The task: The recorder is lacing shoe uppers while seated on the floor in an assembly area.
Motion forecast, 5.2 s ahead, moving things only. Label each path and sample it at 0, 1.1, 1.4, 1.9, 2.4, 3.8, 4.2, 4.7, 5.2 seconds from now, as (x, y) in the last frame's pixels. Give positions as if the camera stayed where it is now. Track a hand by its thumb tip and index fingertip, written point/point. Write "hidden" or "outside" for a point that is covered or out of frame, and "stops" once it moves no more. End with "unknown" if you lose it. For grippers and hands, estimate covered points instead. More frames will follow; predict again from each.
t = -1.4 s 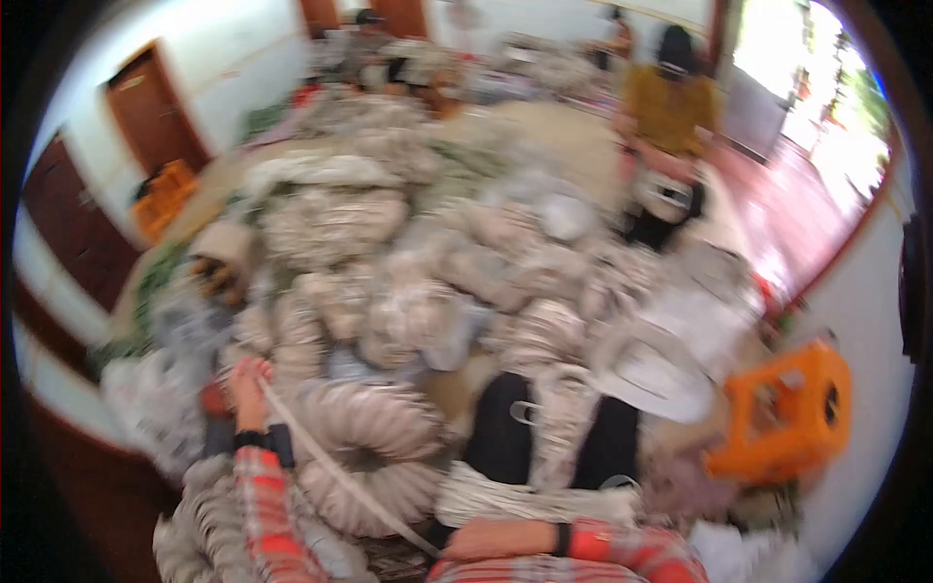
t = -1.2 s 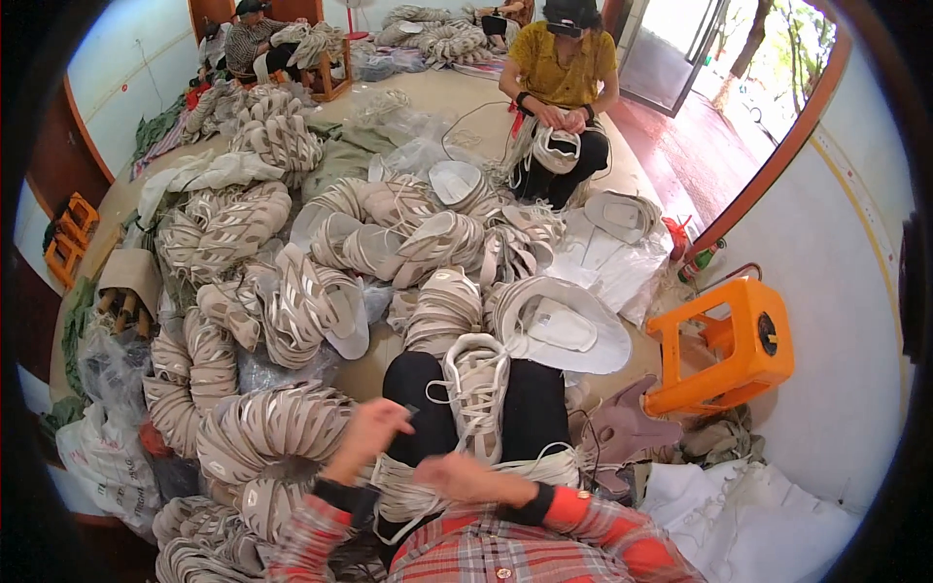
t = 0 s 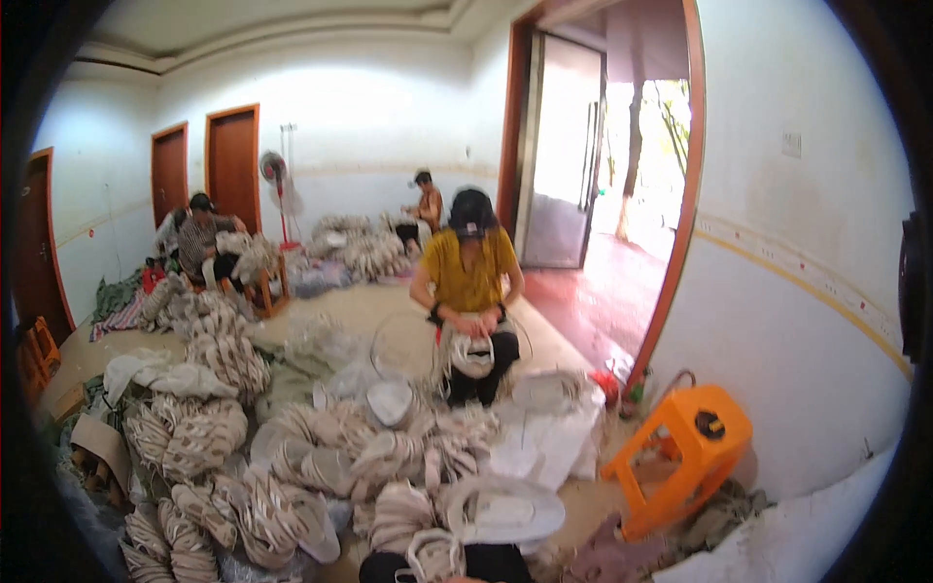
beige shoe upper: (434, 557) (432, 568) (434, 578) (437, 575) (439, 574) (439, 575) (435, 574) (433, 581) (440, 575)
cream shoelace: hidden (418, 569) (488, 562) (546, 569) (455, 582) outside outside outside outside
left hand: outside outside outside outside outside/(438, 580) outside outside/(435, 582) unknown
right hand: outside (423, 559)/(415, 553) (629, 452)/(627, 450) (789, 389)/(786, 390) (469, 582)/(467, 578) outside/(470, 582) outside (456, 582)/(452, 576) outside

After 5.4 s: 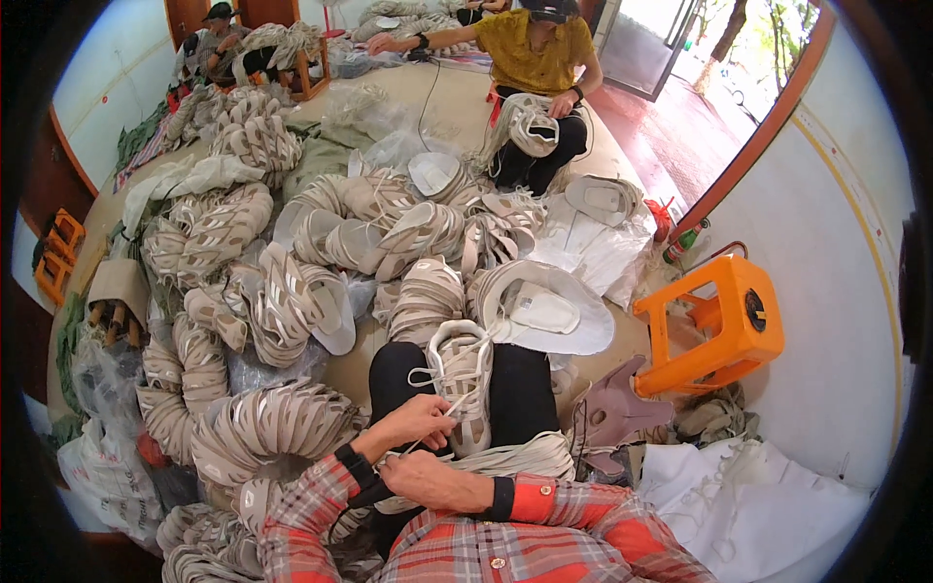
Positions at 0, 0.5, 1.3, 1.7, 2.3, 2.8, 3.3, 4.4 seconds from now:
cream shoelace: (437, 423) (355, 414) (312, 466) (432, 445) (441, 415) (442, 421) (442, 412) (500, 361)
left hand: (454, 421)/(450, 426) (260, 429)/(267, 427) (236, 383)/(233, 374) (416, 402)/(416, 405) (432, 393)/(427, 393) (433, 389)/(428, 392) (427, 392)/(423, 396) (449, 423)/(448, 427)
right hand: (396, 480)/(386, 471) (449, 401)/(456, 407) (387, 520)/(392, 509) (419, 492)/(416, 487) (455, 403)/(449, 395) (458, 397)/(444, 385) (452, 391)/(441, 386) (647, 296)/(651, 289)

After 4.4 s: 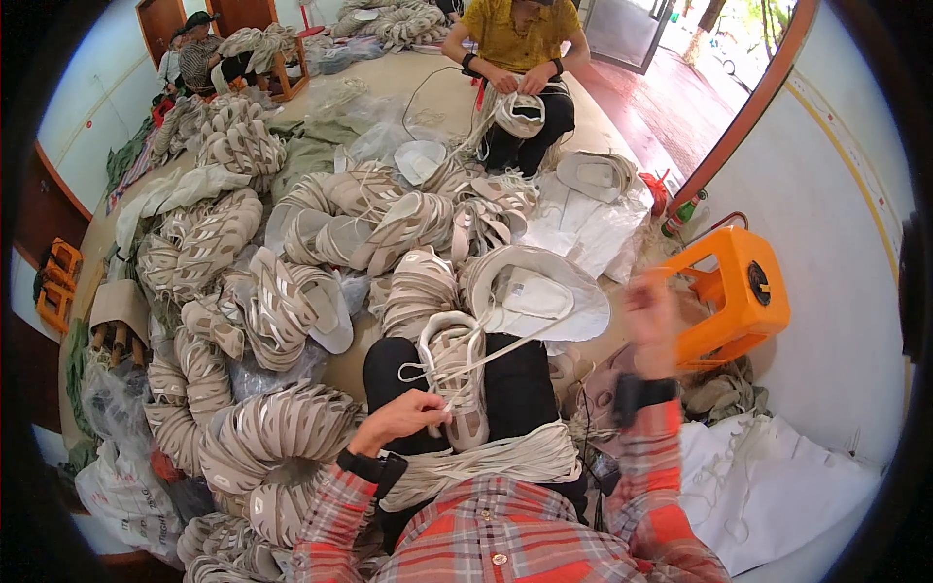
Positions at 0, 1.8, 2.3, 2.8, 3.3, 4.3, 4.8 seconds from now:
cream shoelace: (496, 354) (434, 377) (439, 372) (433, 363) (430, 361) (443, 384) (540, 357)
left hand: (449, 419)/(448, 423) (442, 383)/(437, 381) (440, 378)/(438, 378) (442, 376)/(438, 376) (450, 375)/(444, 375) (433, 456)/(432, 454) (414, 395)/(413, 376)
right hand: (646, 279)/(649, 272) (521, 369)/(512, 380) (515, 376)/(507, 386) (492, 384)/(491, 393) (465, 380)/(463, 373) (489, 363)/(491, 365) (707, 318)/(709, 317)

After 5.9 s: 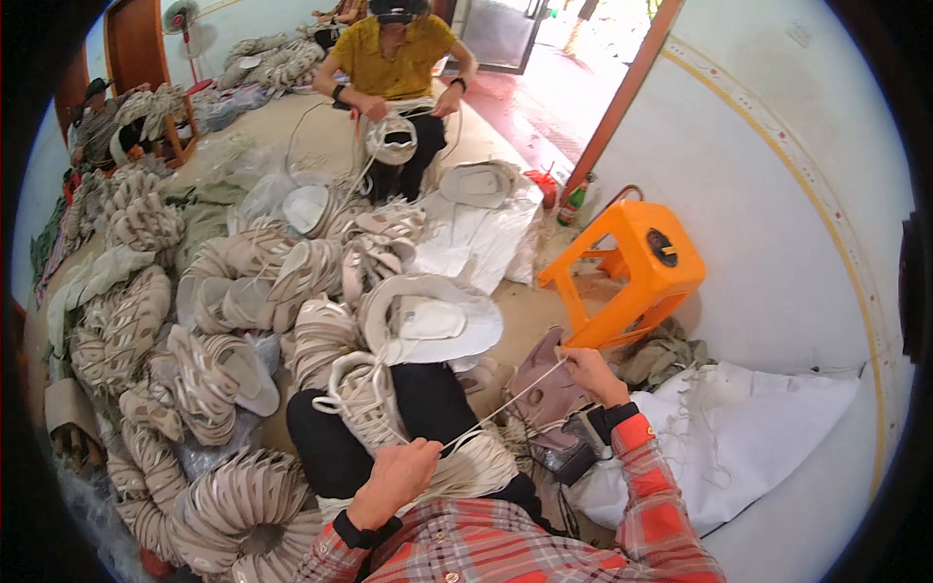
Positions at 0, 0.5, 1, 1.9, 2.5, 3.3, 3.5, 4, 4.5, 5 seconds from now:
cream shoelace: (488, 418) (435, 459) (404, 453) (373, 410) (375, 406) (335, 412) (283, 426) (308, 485) (346, 424) (342, 414)
left hand: (436, 460)/(433, 458) (460, 499)/(456, 491) (449, 478)/(442, 477) (367, 419)/(368, 411) (366, 407)/(376, 403) (270, 437)/(268, 438) (140, 466)/(137, 468) (211, 444)/(217, 436) (341, 423)/(336, 418) (338, 417)/(336, 420)
right hand: (560, 367)/(560, 363) (568, 324)/(569, 313) (511, 464)/(512, 465) (399, 408)/(400, 407) (394, 411)/(390, 395) (419, 440)/(425, 433) (409, 423)/(406, 418) (341, 475)/(336, 468) (363, 413)/(361, 403) (356, 420)/(349, 406)

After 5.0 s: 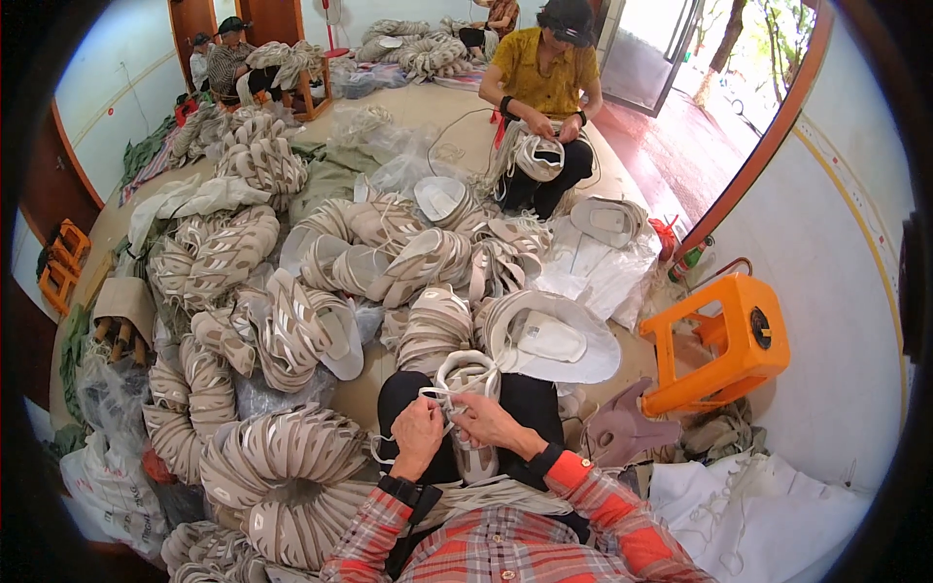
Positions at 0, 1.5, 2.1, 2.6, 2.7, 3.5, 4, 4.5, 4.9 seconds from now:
cream shoelace: (442, 405) (438, 411) (548, 387) (542, 444) (514, 444) (471, 398) (466, 408) (498, 395) (500, 409)
left hand: (438, 407)/(433, 409) (404, 436)/(410, 429) (439, 426)/(444, 418) (529, 461)/(539, 449) (527, 467)/(540, 457) (472, 395)/(473, 389) (465, 389)/(461, 385) (463, 384)/(456, 387) (458, 395)/(457, 401)
right hand: (456, 415)/(450, 400) (500, 363)/(492, 361) (721, 321)/(709, 325) (636, 353)/(636, 348) (569, 383)/(569, 379) (492, 403)/(492, 398) (486, 415)/(492, 408) (528, 388)/(533, 385) (548, 435)/(561, 431)

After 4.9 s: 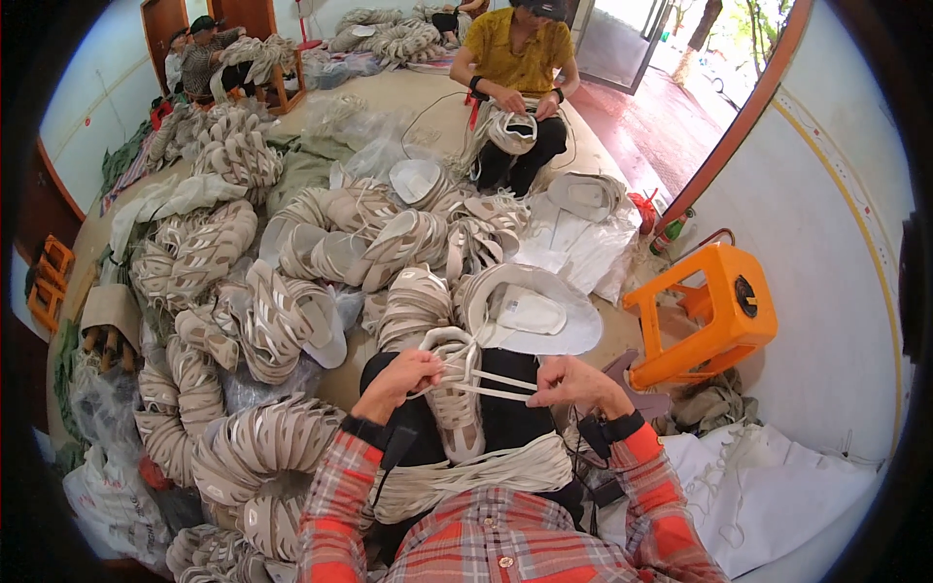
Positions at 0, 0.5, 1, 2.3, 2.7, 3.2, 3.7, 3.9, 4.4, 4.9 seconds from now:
beige shoe upper: (455, 394) (451, 380) (455, 399) (456, 387) (444, 387) (486, 407) (536, 348) (543, 358) hidden hidden
cream shoelace: (484, 382) (432, 381) (468, 365) (456, 392) (459, 390) (495, 404) hidden hidden hidden hidden
stack of nested beige shoe uppers: (531, 308) (531, 308) (531, 308) (527, 318) (510, 310) (515, 304) (515, 323) (522, 329) (479, 355) (503, 342)
left hand: (439, 368)/(438, 374) (404, 389)/(411, 390) (462, 358)/(461, 352) (454, 360)/(447, 362) (429, 349)/(422, 347) (463, 375)/(475, 363) (524, 326)/(531, 321) (507, 350)/(495, 315) (467, 317)/(469, 285) (484, 321)/(515, 287)
right hand: (531, 402)/(544, 399) (469, 390)/(462, 373) (471, 391)/(477, 386) (538, 303)/(547, 267) (538, 290)/(545, 288) (508, 282)/(512, 270) (548, 313)/(545, 298) (559, 345)/(566, 316) (552, 336)/(559, 317) (539, 300)/(536, 294)

